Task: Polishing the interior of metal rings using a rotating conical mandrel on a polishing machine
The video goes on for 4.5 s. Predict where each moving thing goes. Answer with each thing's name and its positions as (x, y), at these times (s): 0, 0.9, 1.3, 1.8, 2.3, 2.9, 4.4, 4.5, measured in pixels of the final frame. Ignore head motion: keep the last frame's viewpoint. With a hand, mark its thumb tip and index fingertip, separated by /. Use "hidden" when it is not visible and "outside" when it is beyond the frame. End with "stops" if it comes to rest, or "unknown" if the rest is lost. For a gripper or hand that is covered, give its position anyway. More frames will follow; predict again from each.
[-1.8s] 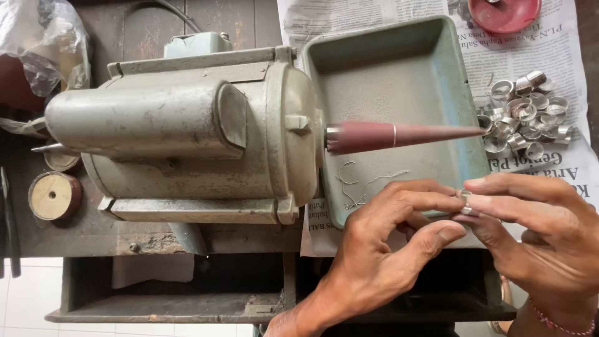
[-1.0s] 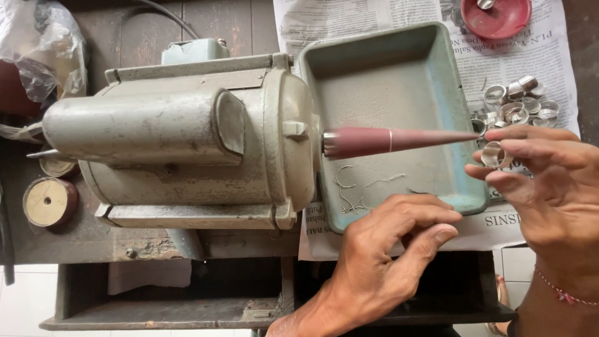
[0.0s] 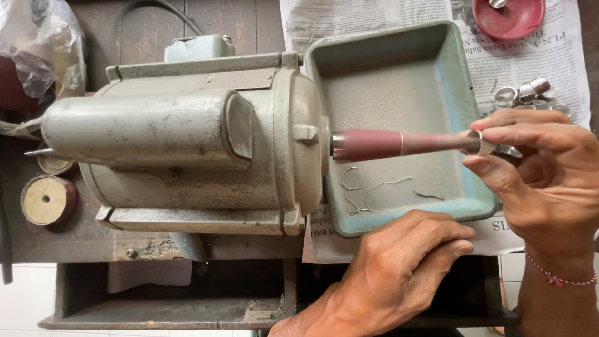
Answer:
silver metal ring: (480, 143) (466, 147) (462, 149) (463, 149) (472, 148) (496, 150) (489, 143) (489, 142)
right hand: (468, 156)/(499, 136) (455, 164)/(489, 144) (454, 159)/(486, 141) (453, 160)/(486, 140) (464, 161)/(494, 141) (488, 160)/(511, 135) (471, 152)/(478, 131) (470, 151)/(480, 131)

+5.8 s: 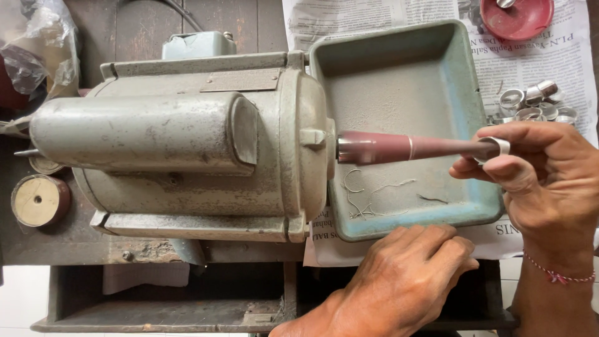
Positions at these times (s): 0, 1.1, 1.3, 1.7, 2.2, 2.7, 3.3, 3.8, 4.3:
silver metal ring: (493, 150) (539, 162) (532, 164) (522, 168) (500, 153) (486, 152) (474, 151) stops
right hand: (491, 154)/(490, 134) (525, 173)/(557, 148) (516, 170)/(537, 150) (504, 176)/(536, 152) (482, 163)/(513, 136) (472, 167)/(493, 134) (461, 163)/(485, 136) (464, 162)/(483, 131) (463, 162)/(480, 130)

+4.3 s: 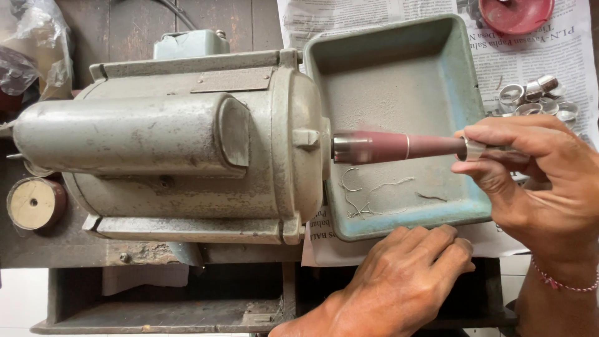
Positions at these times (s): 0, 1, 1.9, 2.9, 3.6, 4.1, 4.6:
silver metal ring: (473, 149) (460, 147) (489, 149) (534, 202) (528, 190) (528, 194) (548, 196)
left hand: (471, 260)/(460, 258) (465, 251)/(457, 258) (466, 251)/(459, 255) (476, 264)/(469, 258) (475, 265)/(470, 255) (474, 264)/(467, 256) (460, 255)/(466, 247)
right hand: (460, 161)/(477, 129) (445, 160)/(469, 130) (474, 164)/(505, 131) (520, 200)/(550, 189) (511, 198)/(530, 171) (523, 200)/(516, 197) (532, 209)/(582, 191)

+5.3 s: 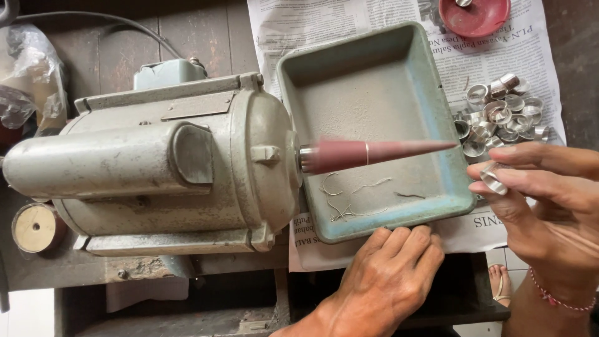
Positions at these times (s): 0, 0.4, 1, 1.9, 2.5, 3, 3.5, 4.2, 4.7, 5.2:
silver metal ring: (493, 181) (483, 176) (488, 171) (496, 164) (487, 142) (457, 144) (416, 150) (419, 148) (464, 149) (466, 216)
left hand: (433, 245)/(434, 247) (433, 245)/(434, 247) (434, 249)/(436, 243) (435, 246)/(437, 245) (434, 249)/(435, 243) (430, 250)/(433, 247) (429, 253)/(430, 257) (427, 250)/(431, 256) (444, 252)/(438, 253) (439, 248)/(453, 225)
right hand: (481, 175)/(487, 172) (460, 180)/(479, 164) (456, 162)/(471, 147) (488, 177)/(499, 157) (484, 155)/(483, 147) (451, 157)/(465, 129) (409, 160)/(422, 135) (412, 159)/(422, 133) (466, 150)/(466, 132) (477, 230)/(463, 198)

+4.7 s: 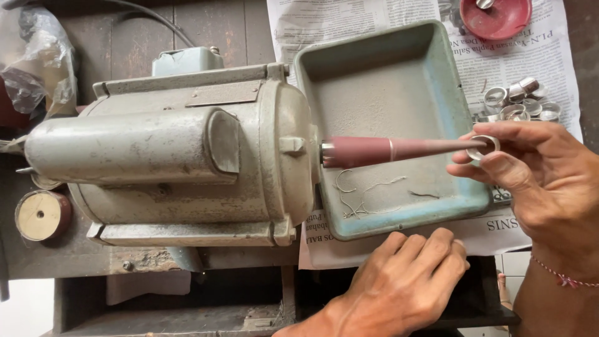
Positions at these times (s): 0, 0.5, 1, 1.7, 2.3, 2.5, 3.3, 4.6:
silver metal ring: (483, 150) (482, 217) (495, 191) (482, 153) (465, 154) (467, 152) stops
left hand: (462, 252)/(454, 254) (458, 248)/(477, 224) (459, 248)/(465, 226) (463, 255)/(470, 241) (462, 248)/(462, 241) (461, 248)/(461, 241) (461, 252)/(457, 250) (458, 246)/(452, 253)
right hand: (486, 151)/(485, 133) (494, 231)/(479, 199) (503, 196)/(490, 174) (480, 167)/(483, 138) (462, 169)/(464, 140) (465, 166)/(463, 137) (464, 161)/(474, 135) (451, 168)/(488, 152)

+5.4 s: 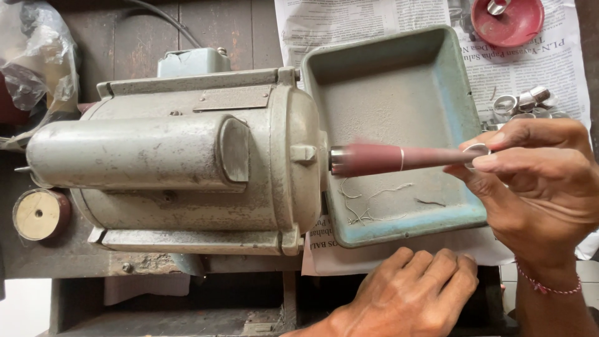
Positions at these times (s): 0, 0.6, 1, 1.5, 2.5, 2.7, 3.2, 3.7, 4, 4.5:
left hand: (463, 264)/(463, 259) (459, 267)/(463, 259) (459, 265)/(462, 259) (456, 263)/(458, 259) (456, 264)/(457, 258) (456, 269)/(460, 260) (456, 267)/(457, 261) (451, 271)/(457, 261) stops
right hand: (460, 167)/(487, 166) (458, 166)/(498, 158) (464, 162)/(483, 174) (456, 155)/(485, 168) (464, 177)/(490, 160) (461, 174)/(489, 158) (456, 168)/(502, 157) (451, 161)/(496, 157) (454, 160)/(492, 156) (449, 162)/(486, 162)

